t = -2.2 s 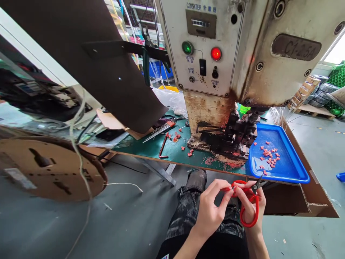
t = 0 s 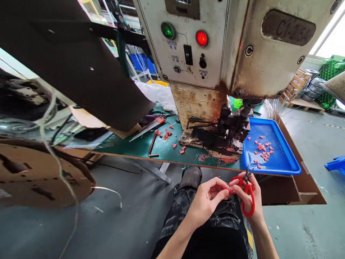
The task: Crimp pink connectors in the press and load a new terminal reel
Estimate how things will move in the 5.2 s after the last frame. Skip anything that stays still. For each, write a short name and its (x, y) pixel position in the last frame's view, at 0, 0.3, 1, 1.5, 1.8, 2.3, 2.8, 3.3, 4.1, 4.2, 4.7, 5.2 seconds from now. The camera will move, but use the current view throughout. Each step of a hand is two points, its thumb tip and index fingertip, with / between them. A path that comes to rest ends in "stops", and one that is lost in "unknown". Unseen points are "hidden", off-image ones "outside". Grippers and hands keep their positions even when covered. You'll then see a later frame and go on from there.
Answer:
red-handled scissors: (247, 191) (252, 196) (210, 197) (220, 197) (228, 200) (232, 204) (231, 204) (235, 205) (298, 214) (304, 215) (329, 206) (322, 209)
pink connector with wire stub: (230, 190) (224, 177) (197, 172) (211, 174) (219, 175) (222, 178) (221, 179) (226, 181) (295, 188) (304, 190) (318, 187) (305, 195)
left hand: (234, 192)/(229, 193) (226, 181)/(222, 180) (198, 172)/(194, 175) (212, 174)/(208, 178) (221, 174)/(217, 179) (225, 177)/(219, 181) (224, 179)/(219, 184) (231, 181)/(224, 188) (300, 191)/(290, 193) (311, 194)/(298, 195) (321, 187)/(313, 187) (314, 197)/(302, 197)
right hand: (232, 186)/(239, 179) (242, 191)/(246, 183) (206, 203)/(208, 194) (211, 200)/(217, 192) (223, 200)/(225, 193) (225, 207)/(227, 199) (222, 205)/(227, 198) (222, 206)/(232, 203) (286, 205)/(292, 211) (291, 204)/(299, 213) (316, 192)/(321, 201) (307, 198)/(312, 196)

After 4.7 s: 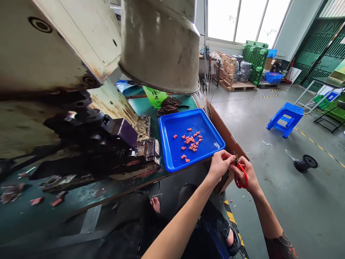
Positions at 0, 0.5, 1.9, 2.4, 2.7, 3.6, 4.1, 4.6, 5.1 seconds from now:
red-handled scissors: (241, 171) (234, 177) (206, 182) (210, 183) (198, 191) (209, 190) (216, 182) (216, 177) (219, 187)
pink connector with wire stub: (236, 158) (221, 173) (186, 183) (192, 182) (188, 186) (192, 197) (194, 179) (199, 174) (214, 164)
left hand: (237, 157)/(232, 160) (225, 173)/(219, 177) (181, 183)/(186, 184) (192, 183)/(195, 183) (190, 188)/(192, 188) (190, 198)/(193, 203) (193, 179)/(194, 185) (199, 170)/(200, 178) (215, 162)/(214, 169)
right hand: (228, 166)/(239, 169) (220, 176)/(230, 170) (191, 179)/(197, 174) (193, 184)/(201, 175) (194, 189)/(184, 189) (192, 194)/(204, 185) (199, 178)/(210, 170) (202, 177)/(211, 168) (214, 192)/(217, 180)

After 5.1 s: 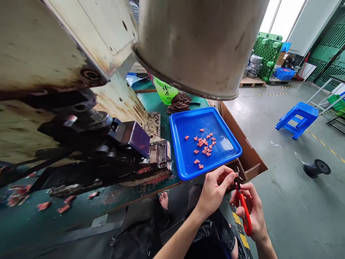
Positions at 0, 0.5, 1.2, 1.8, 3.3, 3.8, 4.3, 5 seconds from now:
red-handled scissors: (242, 202) (243, 199) (242, 200) (250, 198) hidden hidden outside outside
pink connector with wire stub: (237, 174) (237, 175) (236, 176) (244, 175) hidden hidden hidden hidden
left hand: (239, 173)/(235, 180) (237, 174)/(236, 182) (237, 175)/(236, 182) (244, 176)/(243, 182) (10, 222)/(25, 213) (26, 171)/(28, 169) outside outside
right hand: (239, 211)/(237, 192) (237, 206)/(238, 191) (230, 200)/(238, 195) (237, 193)/(247, 195) unknown

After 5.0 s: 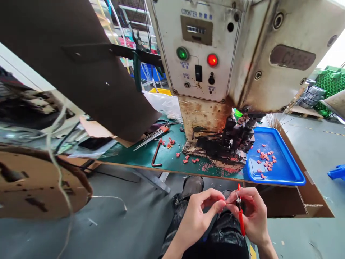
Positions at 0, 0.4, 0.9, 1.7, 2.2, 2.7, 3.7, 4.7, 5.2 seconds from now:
red-handled scissors: (240, 212) (258, 205) (267, 217) (294, 223) (300, 222) (298, 226) (295, 230) (292, 230) (298, 227)
pink connector with wire stub: (225, 201) (245, 208) (250, 209) (293, 194) (296, 195) (293, 198) (292, 199) (291, 199) (295, 202)
left hand: (226, 201)/(225, 204) (239, 208)/(245, 217) (257, 205)/(248, 207) (297, 197)/(288, 195) (300, 199)/(292, 198) (296, 200)/(290, 199) (296, 204)/(289, 202) (295, 202)/(291, 205) (292, 200)/(294, 209)
right hand: (228, 203)/(236, 197) (244, 205)/(247, 194) (257, 215)/(261, 215) (287, 220)/(284, 213) (297, 218)/(291, 213) (292, 219)/(289, 218) (283, 218)/(288, 225) (276, 216)/(284, 225) (285, 215)/(292, 220)

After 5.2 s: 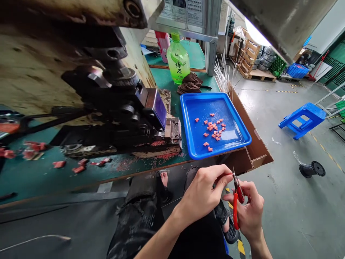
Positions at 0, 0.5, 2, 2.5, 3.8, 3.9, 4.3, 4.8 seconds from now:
red-handled scissors: (237, 197) (241, 200) (251, 193) (268, 172) (209, 242) (194, 251) (181, 252) (182, 248)
pink connector with wire stub: (233, 175) (230, 175) (245, 168) (259, 154) (172, 248) outside outside outside
left hand: (229, 175)/(232, 183) (230, 175)/(228, 186) (246, 167)/(242, 178) (259, 153)/(256, 161) (166, 242)/(174, 254) (140, 258)/outside outside (114, 258)/outside
right hand: (225, 191)/(233, 192) (225, 200)/(238, 197) (235, 184)/(248, 187) (254, 163)/(263, 166) (184, 246)/(196, 231) (169, 252)/(182, 242) (155, 257)/(171, 242) (161, 244)/(172, 236)

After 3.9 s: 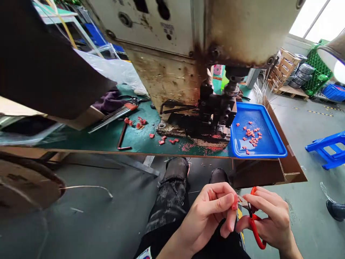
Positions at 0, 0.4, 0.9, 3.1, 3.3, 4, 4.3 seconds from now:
red-handled scissors: (253, 214) (242, 213) (241, 211) (208, 191) (195, 185) (212, 189) (211, 187)
pink connector with wire stub: (235, 204) (220, 202) (220, 200) hidden hidden hidden hidden
pink connector with wire stub: hidden hidden hidden (138, 158) (171, 180) (192, 185) (192, 186)
left hand: (237, 196)/(232, 212) (222, 193)/(219, 208) (220, 191)/(218, 206) (130, 157)/(130, 160) (164, 183)/(160, 192) (193, 188)/(191, 190) (189, 189)/(190, 190)
right hand: (236, 209)/(242, 207) (225, 208)/(231, 205) (227, 203)/(230, 202) (190, 194)/(198, 184) (177, 187)/(186, 178) (195, 186)/(202, 182) (199, 186)/(204, 189)

